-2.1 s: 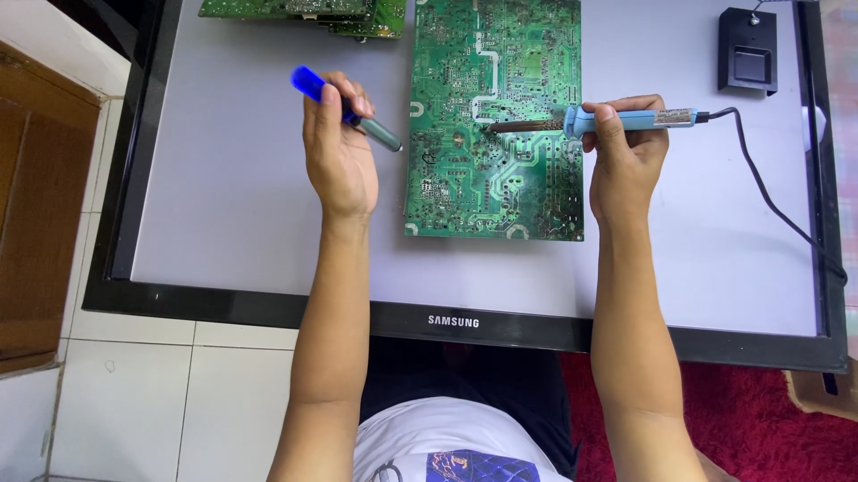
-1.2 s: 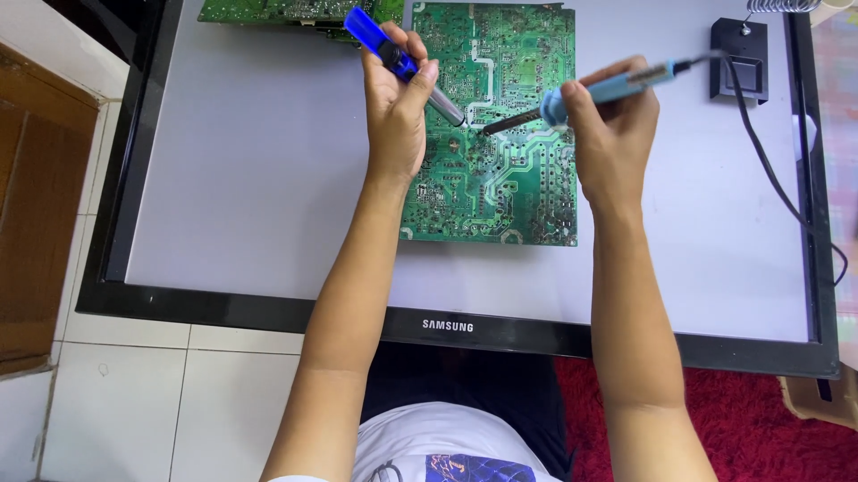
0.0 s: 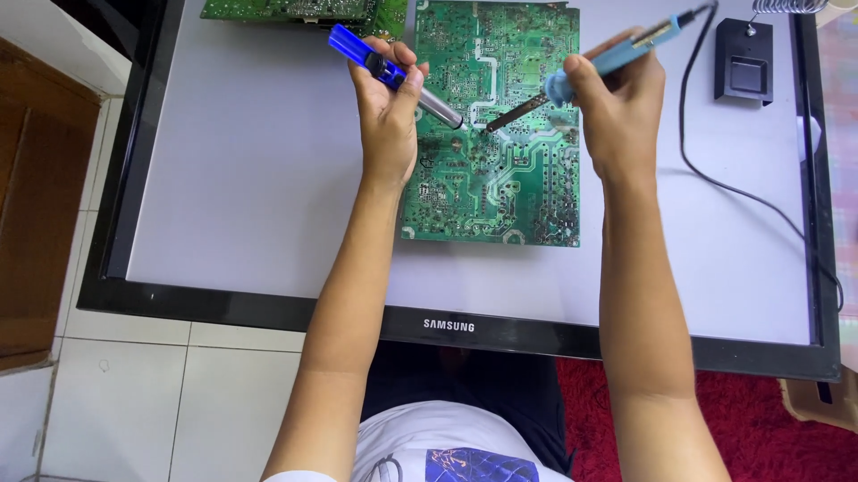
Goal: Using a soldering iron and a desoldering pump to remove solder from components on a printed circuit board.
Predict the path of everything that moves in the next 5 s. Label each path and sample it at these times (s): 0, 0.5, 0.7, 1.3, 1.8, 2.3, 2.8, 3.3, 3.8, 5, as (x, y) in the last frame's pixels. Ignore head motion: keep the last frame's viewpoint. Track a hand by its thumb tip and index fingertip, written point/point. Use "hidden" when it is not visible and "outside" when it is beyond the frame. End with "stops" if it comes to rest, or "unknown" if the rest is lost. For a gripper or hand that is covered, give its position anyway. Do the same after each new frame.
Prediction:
light blue soldering iron: (576, 79) (564, 83) (532, 85) (574, 77) (586, 120) (623, 135) (598, 126) (586, 126) (585, 130) (562, 117)
blue and silver desoldering pump: (399, 82) (405, 83) (403, 84) (399, 84) (419, 79) (445, 77) (346, 107) (370, 114) (343, 108) (330, 109)
left hand: (415, 73)/(389, 47) (416, 71)/(393, 50) (411, 73)/(389, 49) (409, 72)/(387, 48) (433, 69)/(418, 50) (466, 73)/(458, 61) (290, 65)/(343, 97) (368, 99)/(380, 92) (326, 80)/(345, 84) (305, 86)/(321, 83)
right hand: (569, 55)/(586, 60) (554, 64)/(573, 71) (503, 76)/(524, 82) (573, 46)/(594, 59) (598, 95)/(605, 109) (637, 114)/(643, 128) (612, 107)/(619, 117) (596, 105)/(606, 117) (595, 108)/(607, 122) (550, 100)/(571, 104)

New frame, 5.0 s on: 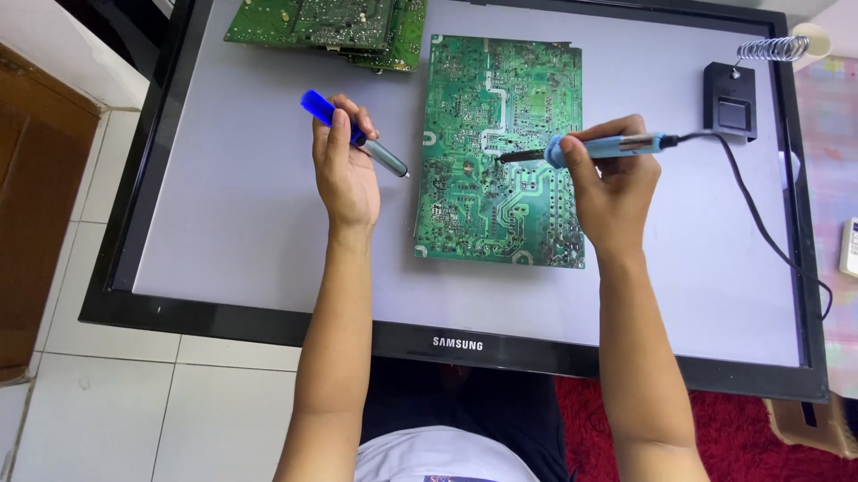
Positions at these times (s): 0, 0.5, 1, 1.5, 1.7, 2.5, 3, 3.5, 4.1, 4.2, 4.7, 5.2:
light blue soldering iron: (574, 150) (545, 117) (523, 115) (589, 121) (593, 123) (560, 136) (599, 137) (632, 163) (606, 155) (605, 154) (590, 144) (564, 103)
blue and silver desoldering pump: (357, 135) (356, 110) (377, 109) (430, 105) (438, 102) (435, 97) (452, 104) (479, 103) (379, 132) (382, 137) (398, 137) (369, 125)
left hand: (335, 113)/(349, 111) (359, 94)/(343, 74) (389, 99)/(366, 72) (454, 112)/(427, 73) (466, 111)/(435, 73) (458, 98)/(433, 69) (475, 109)/(455, 77) (498, 100)/(494, 81) (335, 91)/(371, 123) (336, 97)/(382, 125) (396, 117)/(411, 116) (368, 108)/(363, 97)
right hand: (564, 134)/(582, 138) (518, 117)/(539, 114) (490, 129)/(511, 122) (584, 102)/(597, 108) (588, 103)/(599, 110) (534, 139)/(553, 131) (596, 121)/(608, 127) (641, 145)/(650, 157) (612, 138)/(624, 149) (607, 132)/(616, 143) (579, 128)/(595, 130) (539, 96)/(564, 93)

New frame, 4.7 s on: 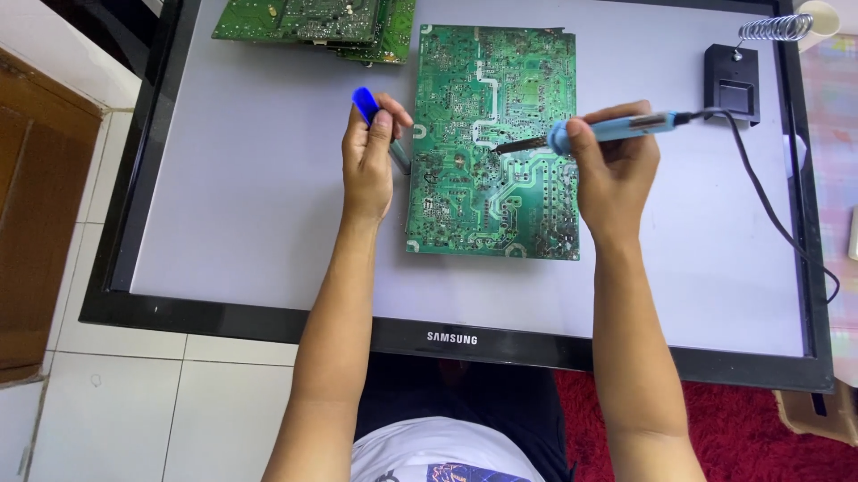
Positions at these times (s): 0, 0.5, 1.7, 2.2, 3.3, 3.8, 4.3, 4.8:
light blue soldering iron: (578, 134) (551, 92) (568, 113) (589, 152) (599, 148) (597, 146) (594, 148) (584, 151)
blue and silver desoldering pump: (383, 131) (352, 120) (356, 144) (366, 141) (347, 149) (350, 155) (380, 152) (379, 150)
left hand: (381, 111)/(396, 110) (350, 102)/(345, 92) (333, 115)/(362, 133) (365, 124)/(382, 123) (330, 131)/(352, 140) (307, 127)/(339, 138) (384, 136)/(402, 124) (383, 132)/(391, 135)
right hand: (566, 117)/(583, 119) (525, 85)/(550, 81) (550, 98)/(566, 99) (587, 140)/(603, 143) (610, 129)/(613, 140) (603, 126)/(610, 139) (605, 128)/(610, 139) (592, 133)/(598, 144)

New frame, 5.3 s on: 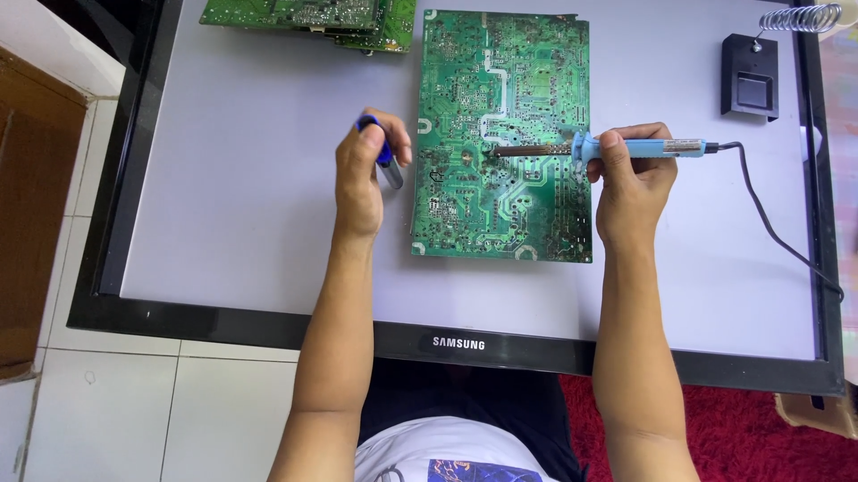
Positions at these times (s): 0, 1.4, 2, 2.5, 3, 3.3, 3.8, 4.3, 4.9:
light blue soldering iron: (599, 149) (602, 146) (590, 148) (596, 143) (625, 141) (610, 136) (594, 135) (562, 83) (567, 85)
left hand: (377, 126)/(408, 140) (406, 138)/(424, 116) (384, 128)/(396, 126) (360, 120)/(389, 136) (380, 117)/(404, 130) (394, 123)/(413, 117) (354, 114)/(387, 126) (356, 114)/(386, 128) (347, 110)/(384, 138)
right hand: (609, 128)/(615, 139) (612, 127)/(620, 138) (590, 130)/(603, 141) (602, 121)/(613, 133) (640, 122)/(648, 137) (622, 116)/(626, 128) (580, 115)/(596, 122) (540, 78)/(564, 81) (548, 73)/(569, 77)

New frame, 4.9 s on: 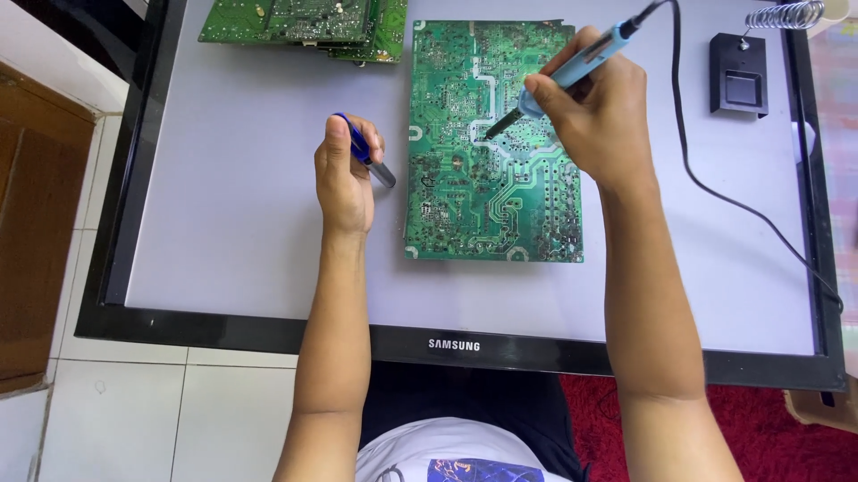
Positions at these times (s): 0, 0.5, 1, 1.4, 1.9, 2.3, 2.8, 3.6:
light blue soldering iron: (547, 91) (579, 102) (577, 112) (569, 118) (582, 138) (588, 142) (569, 123) (564, 84)
blue and silver desoldering pump: (363, 153) (366, 144) (358, 143) (325, 122) (384, 92) (445, 74) (413, 82) (424, 85)
left hand: (334, 122)/(372, 147) (366, 126)/(380, 117) (352, 121)/(364, 117) (334, 105)/(319, 88) (412, 85)/(375, 39) (471, 70)/(455, 30) (435, 75)/(414, 42) (443, 76)/(421, 48)
right hand: (528, 80)/(548, 83) (574, 75)/(588, 95) (568, 91)/(582, 107) (561, 96)/(577, 111) (582, 117)/(594, 132) (588, 124)/(599, 139) (552, 113)/(569, 117) (552, 63)/(570, 73)

